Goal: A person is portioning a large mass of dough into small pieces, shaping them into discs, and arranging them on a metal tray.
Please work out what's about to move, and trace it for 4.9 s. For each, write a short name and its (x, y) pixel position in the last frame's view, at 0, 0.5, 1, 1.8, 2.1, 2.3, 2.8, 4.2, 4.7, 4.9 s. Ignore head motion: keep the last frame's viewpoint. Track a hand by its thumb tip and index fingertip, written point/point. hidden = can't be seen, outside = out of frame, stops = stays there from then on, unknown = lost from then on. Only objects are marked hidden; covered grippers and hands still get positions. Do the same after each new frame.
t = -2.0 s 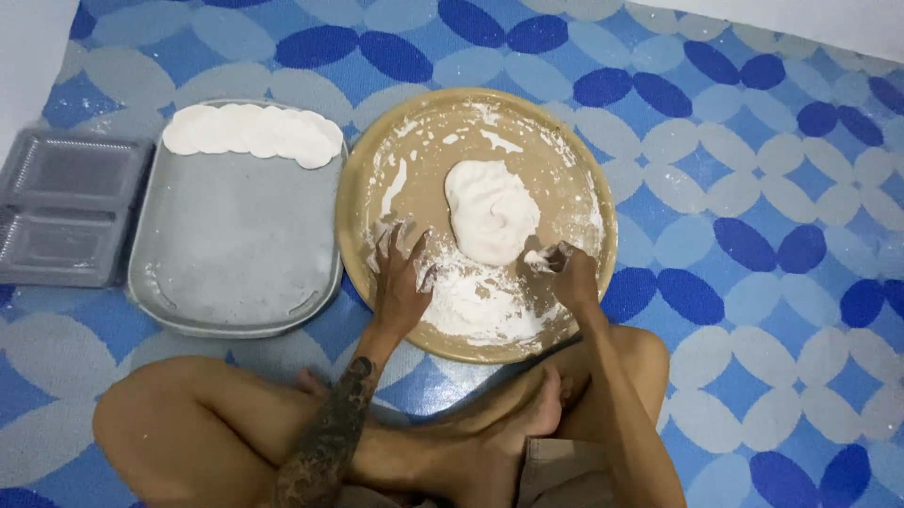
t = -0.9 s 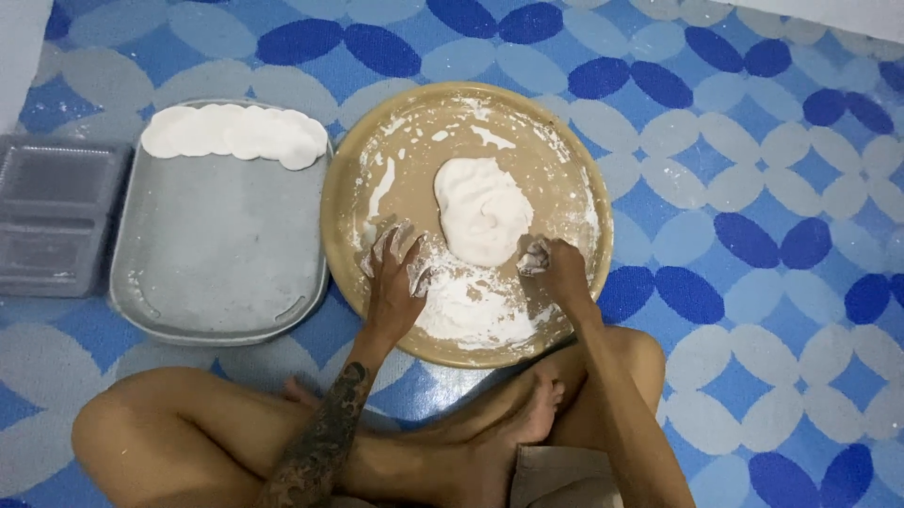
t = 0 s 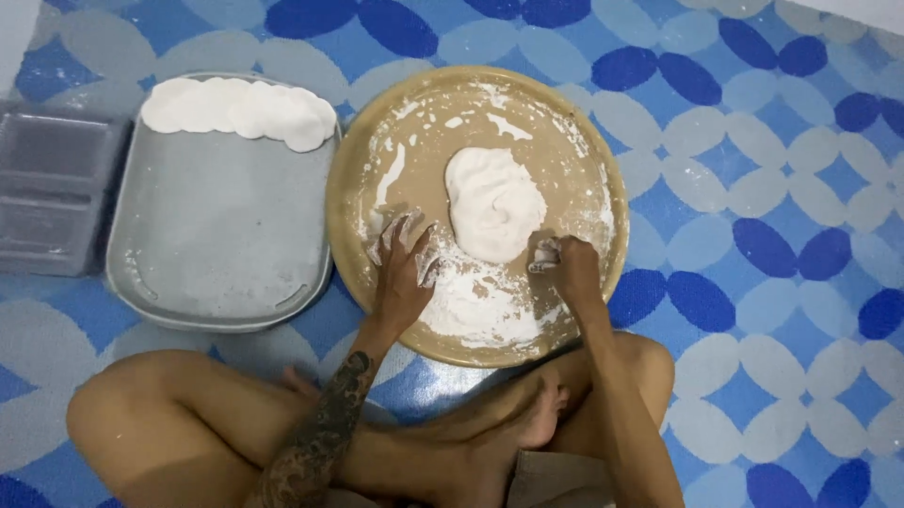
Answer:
right hand: (549, 262)/(552, 259) (553, 244)/(562, 243) (527, 267)/(543, 260) (542, 267)/(547, 265) (558, 279)/(560, 280) (556, 264)/(554, 260) (545, 267)/(555, 262) (558, 277)/(564, 270) (541, 274)/(560, 259) (536, 282)/(554, 273)

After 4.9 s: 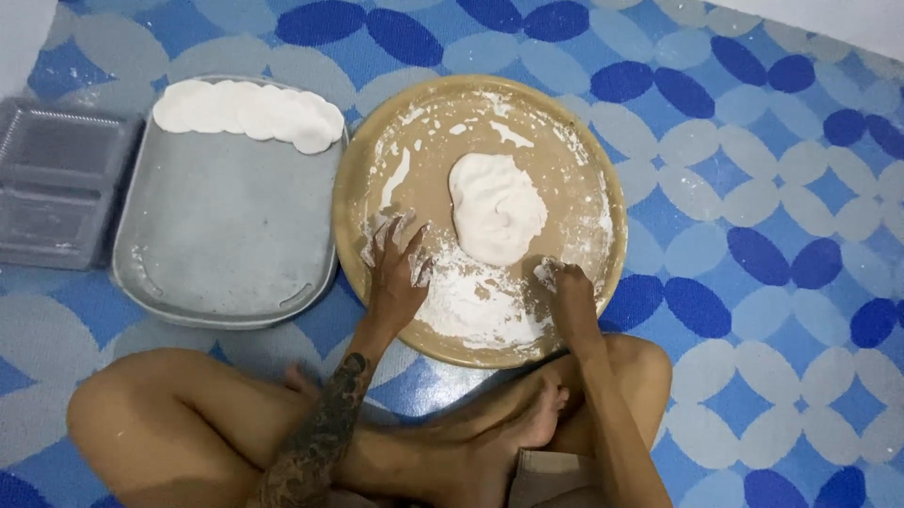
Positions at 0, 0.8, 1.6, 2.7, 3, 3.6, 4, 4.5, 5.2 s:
small white dough piece: (545, 274) (549, 267) (545, 264) (549, 273) (551, 266) (550, 262) (542, 267) stops
right hand: (531, 290)/(549, 281) (542, 273)/(548, 266) (540, 273)/(547, 261) (533, 287)/(554, 269) (540, 271)/(550, 266) (545, 261)/(562, 257) (531, 277)/(543, 269) (529, 274)/(533, 270) (539, 277)/(536, 265)

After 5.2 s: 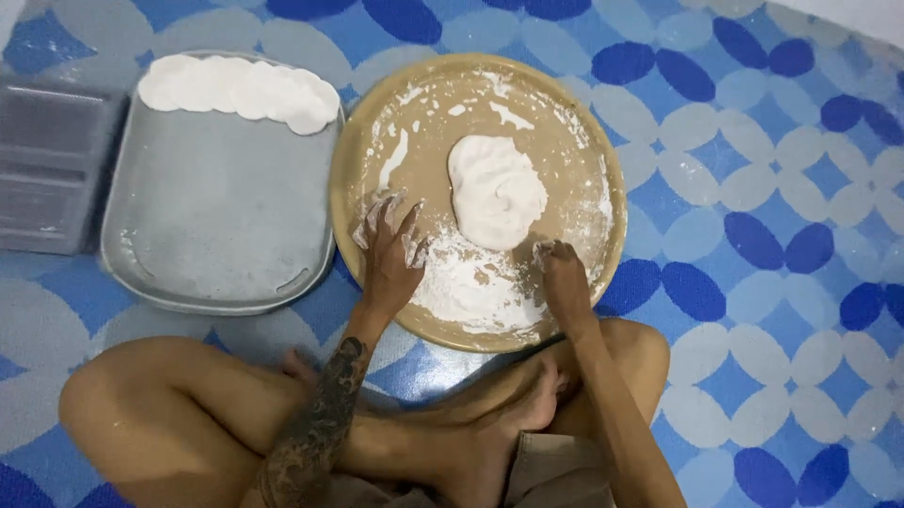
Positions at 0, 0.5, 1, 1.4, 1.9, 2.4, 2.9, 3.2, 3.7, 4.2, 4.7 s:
left hand: (424, 240)/(419, 207) (423, 241)/(419, 209) (422, 247)/(418, 213) (422, 249)/(421, 215) (470, 282)/(476, 255) (524, 298)/(536, 274) (523, 300)/(526, 278) (517, 309)/(525, 276) (538, 301)/(526, 257) (523, 292)/(521, 260) (530, 293)/(526, 263)
right hand: (541, 267)/(539, 254) (547, 266)/(546, 263) (530, 276)/(552, 273) (542, 289)/(547, 272) (555, 276)/(552, 279) (566, 267)/(563, 263) (577, 268)/(573, 272) (575, 274)/(573, 277) (551, 276)/(562, 275) (560, 265)/(551, 264) (568, 261)/(554, 259)

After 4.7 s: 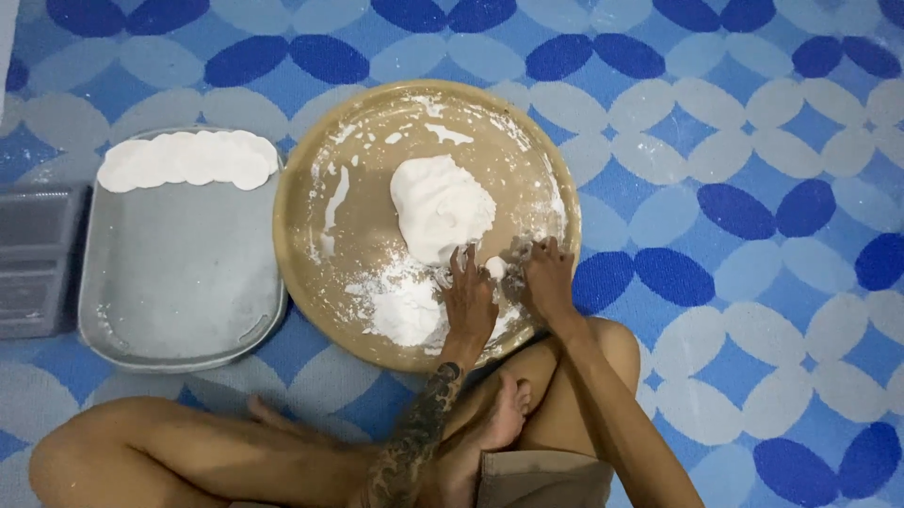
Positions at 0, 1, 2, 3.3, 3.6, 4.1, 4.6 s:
small white dough piece: (496, 267) (498, 265) (473, 273) (461, 289) stops
left hand: (495, 297)/(487, 268) (439, 287)/(447, 268) (360, 278)/(354, 259) (365, 283)/(358, 263) stops
right hand: (528, 260)/(516, 260) (516, 283)/(512, 263) (483, 294)/(478, 278) (465, 311)/(467, 300) (476, 316)/(467, 305) (479, 306)/(470, 282) (471, 311)/(456, 285)

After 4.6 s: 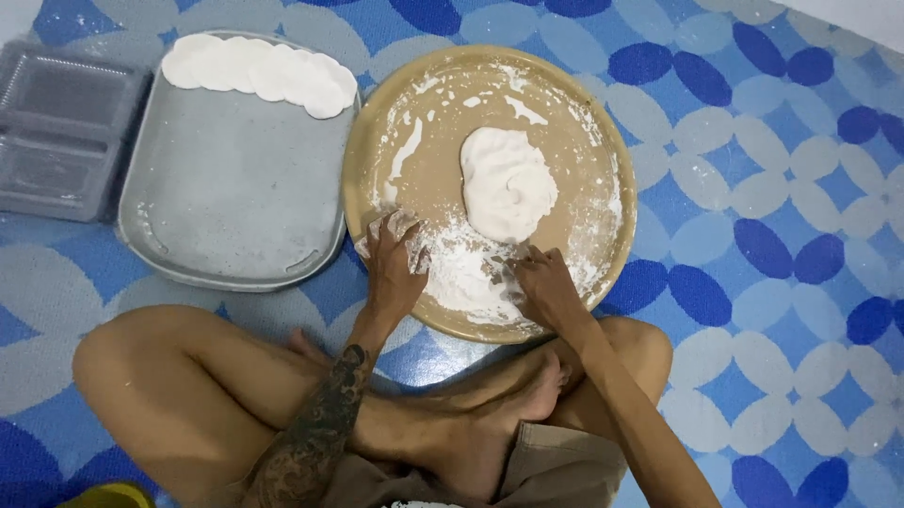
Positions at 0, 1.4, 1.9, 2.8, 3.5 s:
small white dough piece: (511, 270) (524, 269) (491, 256) (480, 258) (484, 259)
left hand: (425, 253)/(421, 231) (439, 254)/(437, 228) (474, 268)/(471, 258) (463, 272)/(463, 262) (467, 273)/(460, 249)
right hand: (517, 298)/(507, 269) (520, 283)/(536, 264) (504, 280)/(507, 267) (493, 282)/(495, 272) (492, 285)/(496, 269)

